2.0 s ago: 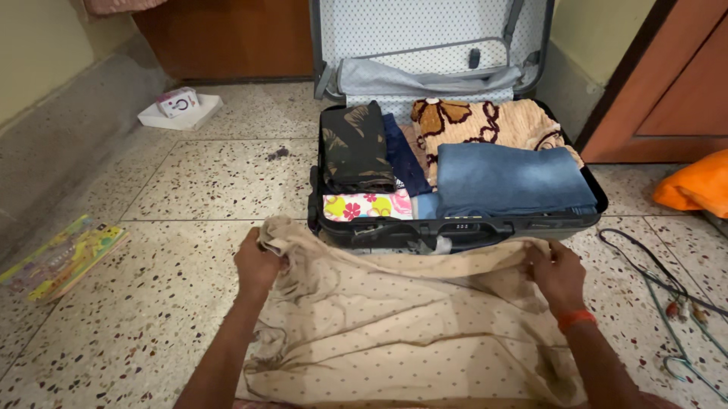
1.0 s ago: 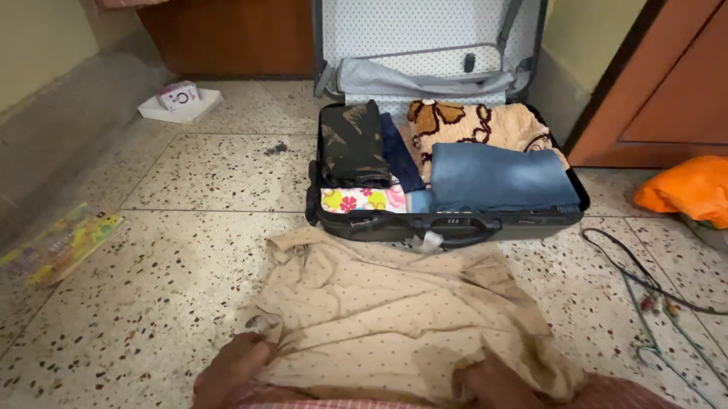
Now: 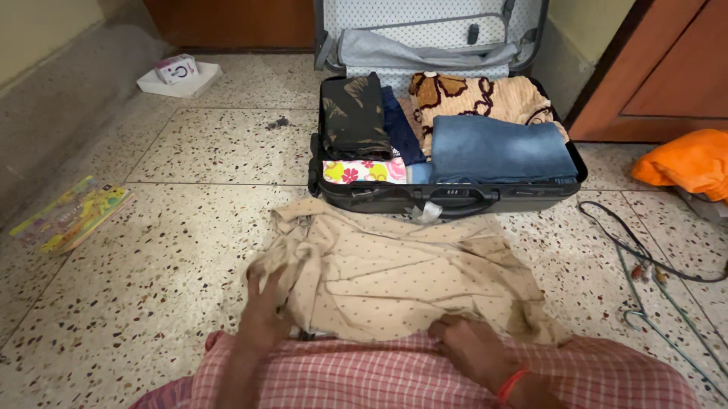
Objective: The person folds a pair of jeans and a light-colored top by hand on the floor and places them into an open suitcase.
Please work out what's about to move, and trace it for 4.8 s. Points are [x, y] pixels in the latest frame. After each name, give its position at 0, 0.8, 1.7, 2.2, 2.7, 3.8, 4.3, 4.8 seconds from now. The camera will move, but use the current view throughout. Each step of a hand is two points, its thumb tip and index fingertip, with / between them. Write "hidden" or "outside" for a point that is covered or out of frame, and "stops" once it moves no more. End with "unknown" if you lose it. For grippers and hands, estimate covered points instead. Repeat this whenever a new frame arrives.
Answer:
beige dotted shirt: [398, 278] [397, 269] [394, 282] [393, 285] [394, 290] [396, 278] [395, 291] [395, 295]
left hand: [294, 309]/[272, 262] [261, 278]/[267, 263] [285, 313]/[273, 271] [271, 298]/[268, 295] [315, 339]/[307, 302] [284, 321]/[301, 287] [266, 366]/[263, 355] [363, 341]/[361, 331]
right hand: [433, 347]/[431, 333] [474, 319]/[465, 299] [522, 323]/[507, 306] [513, 334]/[506, 333] [453, 365]/[437, 333] [482, 338]/[464, 322] [487, 347]/[489, 330] [513, 360]/[517, 343]

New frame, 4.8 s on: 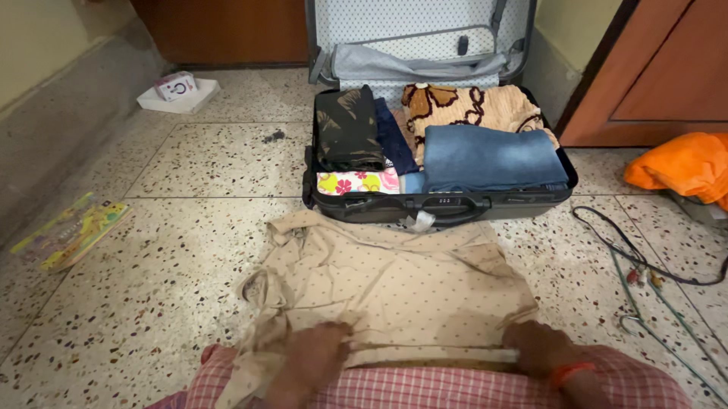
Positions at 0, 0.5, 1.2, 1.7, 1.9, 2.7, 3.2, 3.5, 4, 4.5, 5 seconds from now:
beige dotted shirt: [387, 301] [380, 302] [383, 302] [383, 299] [386, 301] [387, 305] [384, 300] [382, 297] [383, 276] [386, 285] [383, 295]
left hand: [355, 348]/[353, 338] [402, 376]/[409, 359] [401, 354]/[399, 348] [401, 362]/[398, 348] [408, 371]/[400, 354] [314, 347]/[289, 309] [300, 326]/[290, 321] [336, 279]/[336, 260] [340, 268]/[334, 245] [310, 283]/[293, 252] [260, 366]/[279, 359]
right hand: [506, 364]/[510, 347] [518, 334]/[519, 317] [522, 361]/[527, 335] [518, 349]/[498, 331] [535, 334]/[539, 332] [478, 295]/[487, 266] [458, 329]/[456, 318] [429, 301]/[420, 279] [443, 257]/[441, 236] [487, 268]/[487, 250] [497, 360]/[503, 336]

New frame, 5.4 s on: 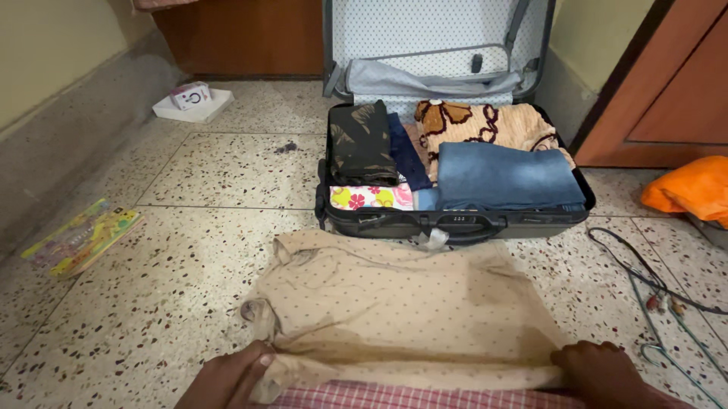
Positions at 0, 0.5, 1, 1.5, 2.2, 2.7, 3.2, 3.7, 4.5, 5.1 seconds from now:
beige dotted shirt: [404, 318] [405, 338] [400, 337] [397, 332] [389, 317] [398, 309] [395, 303] [392, 301] [397, 338] [403, 347]
left hand: [265, 364]/[274, 354] [259, 394]/[258, 391] [332, 356]/[327, 328] [357, 341]/[326, 300] [374, 358]/[353, 306] [351, 319]/[360, 303] [353, 315]/[360, 297] [357, 310]/[363, 298] outside outside
right hand: [562, 385]/[564, 370] [587, 393]/[585, 373] [470, 354]/[454, 339] [444, 321]/[455, 293] [428, 306]/[432, 280] [501, 264]/[513, 241] [504, 259]/[501, 243] [486, 255]/[498, 241] outside/[476, 406] outside

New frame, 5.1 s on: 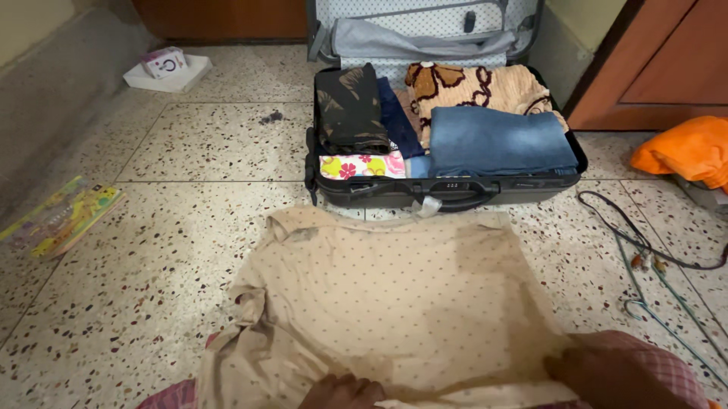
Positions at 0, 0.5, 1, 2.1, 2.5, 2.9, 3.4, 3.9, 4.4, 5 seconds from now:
beige dotted shirt: [392, 312] [391, 313] [387, 303] [377, 268] [372, 264] [372, 263] [367, 263] [362, 261] [358, 257] [355, 258]
left hand: [378, 408]/[370, 392] [290, 318]/[265, 286] [210, 298]/[207, 287] [287, 275]/[273, 237] [281, 232]/[258, 208] [287, 226]/[281, 230] [286, 240]/[263, 196] [281, 205]/[282, 196] [284, 204]/[284, 189] [283, 223]/[285, 194]
right hand: [561, 385]/[554, 362] [546, 364]/[540, 351] [368, 326]/[355, 301] [380, 256]/[377, 231] [367, 258]/[366, 230] [312, 270]/[305, 244] [308, 265]/[301, 241] [351, 251]/[340, 242] [283, 263]/[282, 236] [293, 235]/[294, 222]

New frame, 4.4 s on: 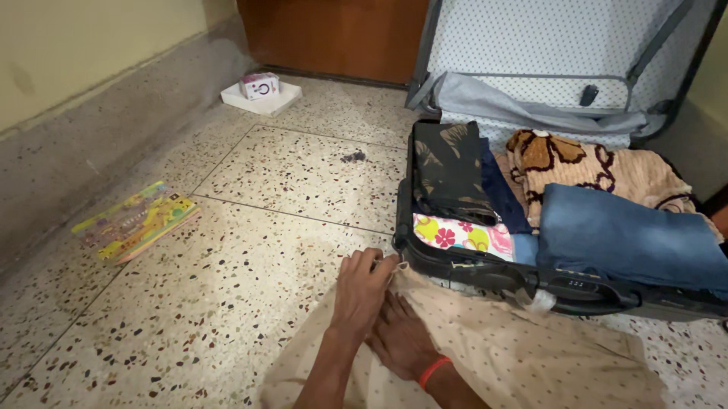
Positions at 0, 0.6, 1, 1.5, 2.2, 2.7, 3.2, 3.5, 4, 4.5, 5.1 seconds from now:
beige dotted shirt: [466, 361] [470, 367] [468, 366] [462, 362] [440, 350] [431, 340] [431, 355] [429, 352] [433, 357] stops
left hand: [390, 275]/[395, 257] [383, 296]/[393, 263] [381, 310]/[391, 277] [360, 260]/[358, 254] [351, 286]/[336, 274] [348, 279]/[339, 277] [345, 279]/[335, 276] [345, 283]/[335, 279] [354, 289]/[346, 283] [358, 303]/[345, 278] [351, 292]/[341, 281]
right hand: [366, 339]/[368, 304] [393, 314]/[398, 299] [411, 312]/[408, 299] [417, 266]/[423, 256] [387, 245]/[384, 226] [375, 246]/[372, 228] [380, 222]/[381, 192] [386, 217]/[368, 189] [363, 234]/[353, 211] [382, 240]/[380, 229] [389, 244]/[377, 235]

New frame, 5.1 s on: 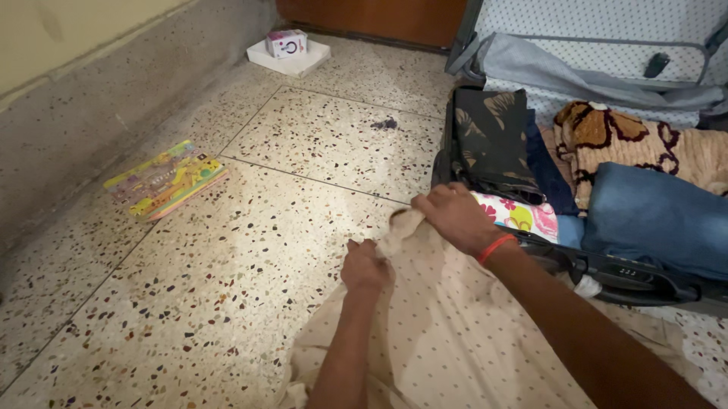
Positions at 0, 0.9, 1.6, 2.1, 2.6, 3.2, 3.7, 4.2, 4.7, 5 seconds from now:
beige dotted shirt: [472, 339] [472, 341] [475, 348] [488, 358] [489, 356] [495, 364] [506, 369] [516, 369] stops
left hand: [384, 262]/[374, 251] [371, 256]/[357, 235] [380, 229]/[385, 257] [400, 260]/[400, 255] [378, 251]/[362, 240] [370, 268]/[377, 253] [362, 292]/[355, 272] [389, 250]/[361, 246] [365, 246]/[362, 234] [374, 245]/[369, 238]
right hand: [432, 215]/[419, 205] [428, 221]/[431, 205] [419, 227]/[419, 211] [519, 306]/[504, 287] [558, 297]/[548, 279] [607, 329]/[603, 311] [677, 357]/[661, 327] [674, 330]/[689, 335] [685, 326]/[697, 334] [683, 340]/[696, 341]

